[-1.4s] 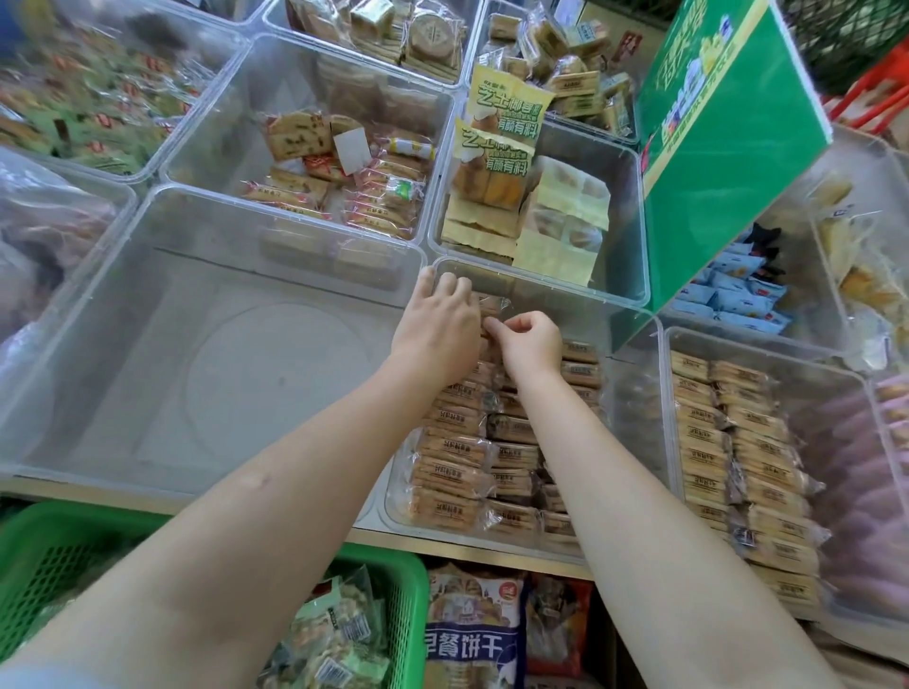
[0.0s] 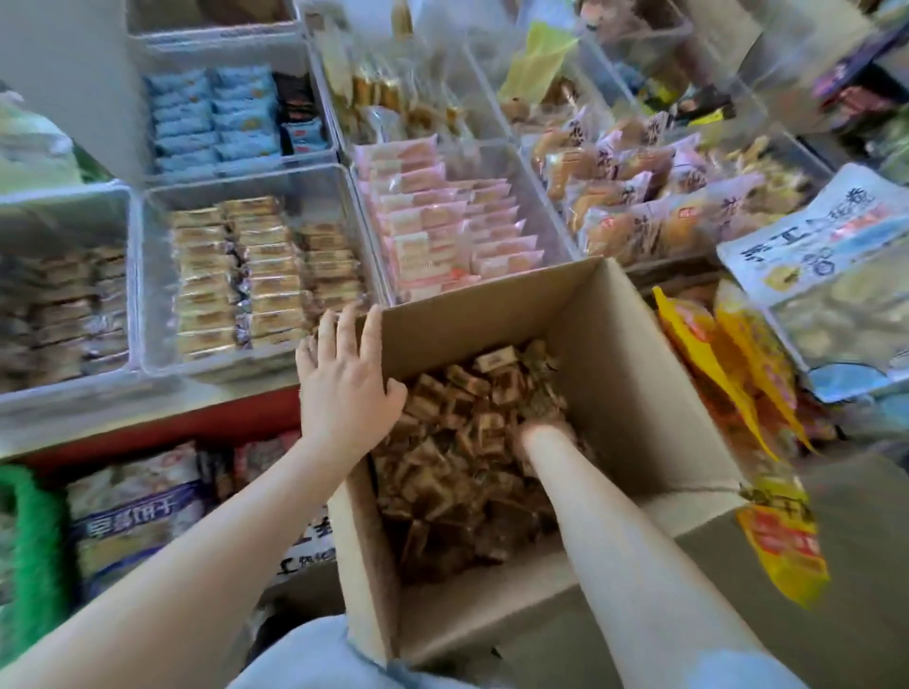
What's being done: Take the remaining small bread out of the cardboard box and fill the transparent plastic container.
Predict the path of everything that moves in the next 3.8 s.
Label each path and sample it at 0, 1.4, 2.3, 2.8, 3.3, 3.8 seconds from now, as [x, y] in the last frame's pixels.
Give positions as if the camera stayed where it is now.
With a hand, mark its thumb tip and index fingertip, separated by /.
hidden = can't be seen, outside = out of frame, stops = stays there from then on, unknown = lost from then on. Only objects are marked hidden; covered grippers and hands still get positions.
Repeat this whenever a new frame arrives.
left hand: [396, 376]/[370, 304] outside outside [356, 427]/[362, 397] [400, 436]/[407, 446] [410, 408]/[419, 405]
right hand: [517, 436]/[531, 428] outside outside/[4, 368] [437, 398]/[428, 409] [478, 569]/[482, 520] [456, 417]/[430, 422]

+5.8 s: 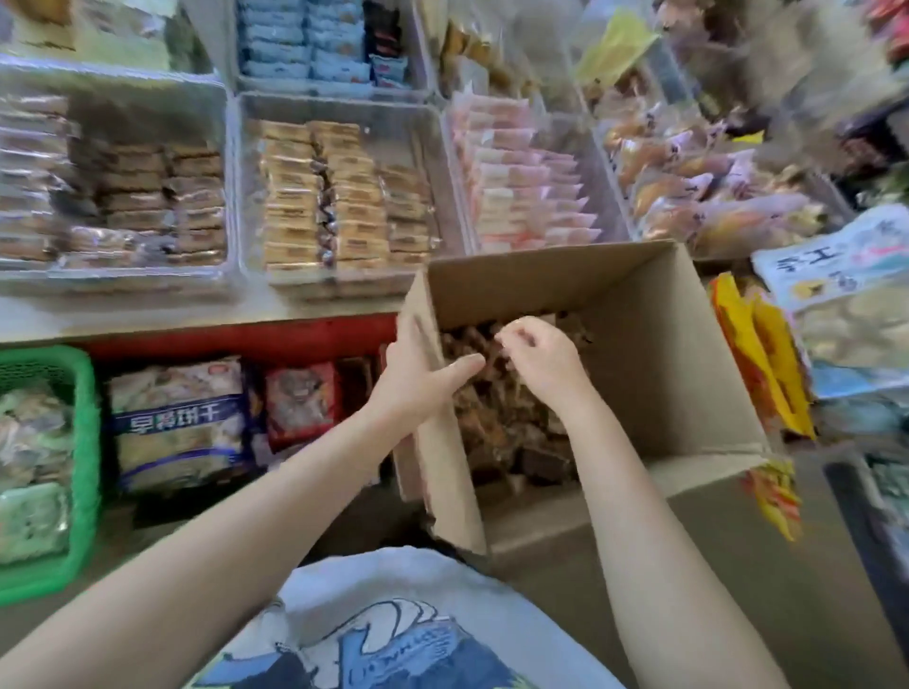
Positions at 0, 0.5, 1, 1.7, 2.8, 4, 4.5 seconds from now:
small wrapped brown bread: hidden hidden [487, 339] [175, 284] [114, 216] stops
small wrapped brown bread: hidden hidden hidden hidden hidden [519, 378] [338, 283]
left hand: [470, 349]/[413, 311] [447, 383]/[435, 317] [487, 349]/[439, 300] [77, 222]/[138, 274] [100, 307]/[69, 250] [538, 380]/[522, 359] [349, 285]/[348, 315]
right hand: [502, 326]/[489, 334] [497, 470]/[488, 435] [510, 335]/[499, 355] [152, 281]/[166, 266] [160, 244]/[151, 249] [521, 374]/[507, 380] [376, 239]/[352, 271]

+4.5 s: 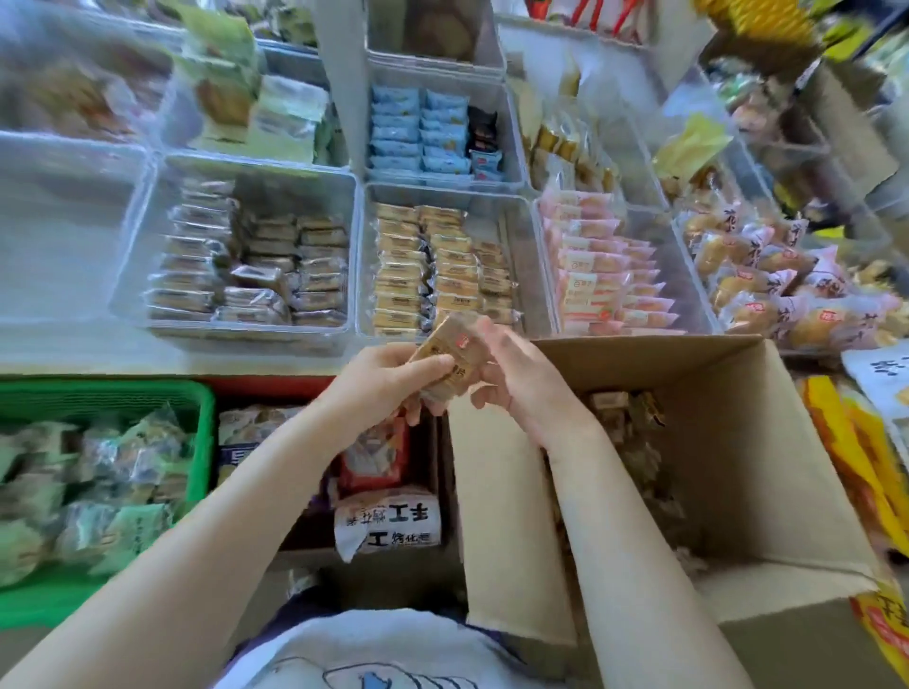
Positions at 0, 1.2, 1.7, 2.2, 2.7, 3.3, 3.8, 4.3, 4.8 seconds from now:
small wrapped brown bread: [449, 357] [250, 269] [259, 256] stops
small wrapped brown bread: hidden hidden hidden hidden [635, 476] [530, 403] [302, 346] [252, 290] [268, 222]
left hand: [460, 360]/[455, 386] [222, 324]/[205, 282] [422, 353]/[422, 327] [652, 476]/[643, 478] [637, 442]/[633, 440] [518, 350]/[523, 389] [259, 304]/[284, 314] [209, 272]/[233, 268] [206, 280]/[192, 261]
right hand: [486, 322]/[458, 346] [256, 272]/[265, 257] [446, 300]/[430, 311] [647, 531]/[657, 520] [647, 468]/[628, 476] [552, 374]/[536, 393] [324, 323]/[318, 332] [255, 280]/[269, 283] [282, 220]/[277, 218]

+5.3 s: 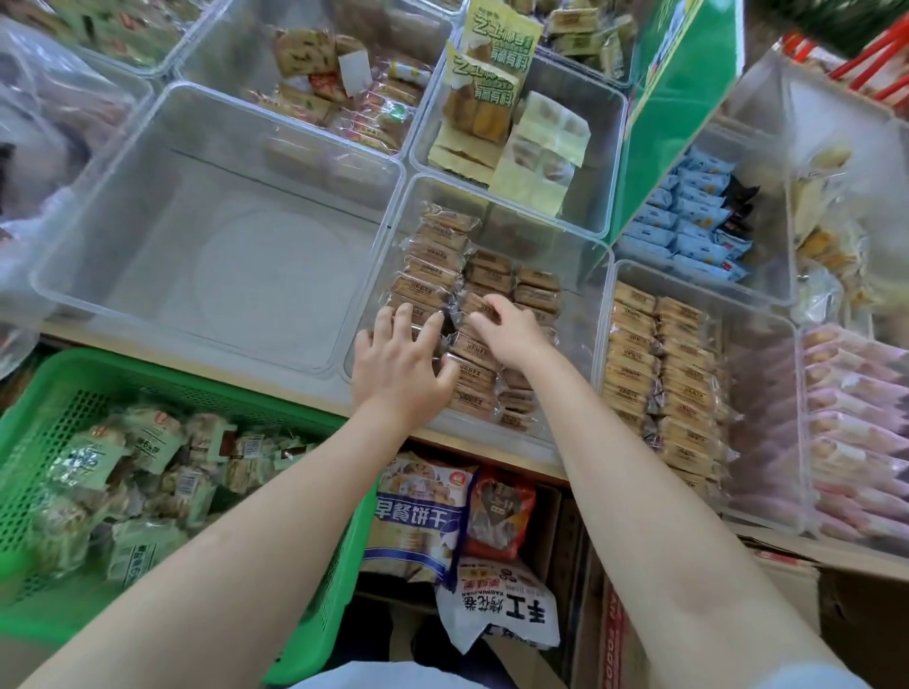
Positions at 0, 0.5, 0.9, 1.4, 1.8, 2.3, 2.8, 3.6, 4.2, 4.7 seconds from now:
small wrapped brown bread: hidden hidden hidden hidden hidden outside [291, 368] [299, 355] [287, 353] [287, 353]
left hand: [447, 354]/[433, 307] [440, 354]/[428, 313] [828, 588]/[806, 528] [842, 619]/[875, 558] [842, 615]/[874, 558] [858, 636]/[848, 618] [312, 403]/[305, 360] [309, 350]/[309, 343] [482, 439]/[496, 443] [854, 602]/[868, 548]
right hand: [480, 309]/[483, 297] [505, 362]/[515, 332] outside [716, 685]/[705, 649] [750, 652]/[735, 614] outside/[847, 624] [414, 416]/[422, 383] [340, 343]/[360, 304] [583, 429]/[559, 415] [877, 645]/[849, 627]

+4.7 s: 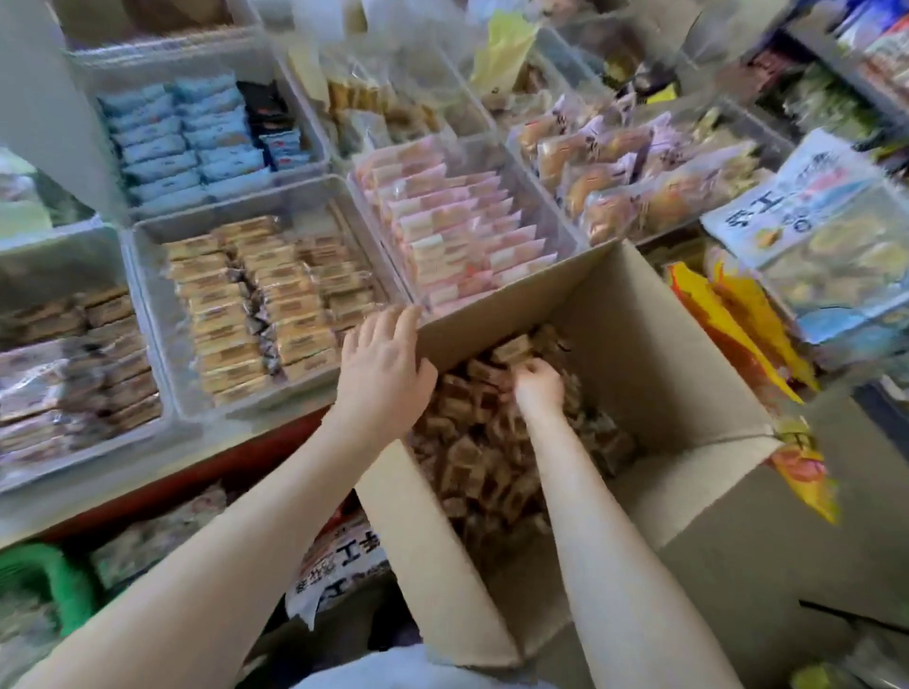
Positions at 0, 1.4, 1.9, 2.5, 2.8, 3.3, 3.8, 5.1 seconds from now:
small wrapped brown bread: hidden [125, 449] outside outside outside outside stops
left hand: [416, 360]/[409, 312] [153, 430]/[152, 425] outside outside outside [46, 429]/[71, 429] [467, 342]/[452, 286] [458, 358]/[442, 295]
right hand: [520, 363]/[511, 365] [185, 438]/[175, 374] outside outside outside [149, 403]/[117, 411] [539, 347]/[523, 347] [520, 325]/[508, 335]

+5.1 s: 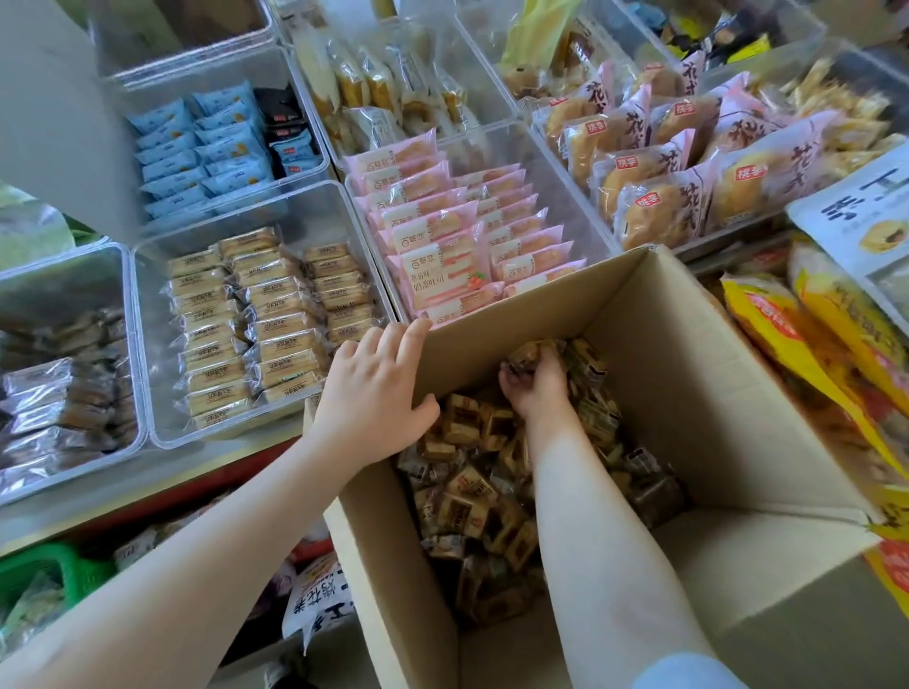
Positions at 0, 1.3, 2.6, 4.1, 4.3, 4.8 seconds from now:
small wrapped brown bread: [524, 359] outside outside hidden hidden hidden
left hand: [434, 393]/[419, 319] outside outside [216, 433]/[233, 409] [439, 384]/[429, 310] [463, 390]/[452, 303]
right hand: [539, 343]/[529, 352] outside outside [351, 396]/[318, 387] [571, 380]/[557, 376] [533, 389]/[548, 375]

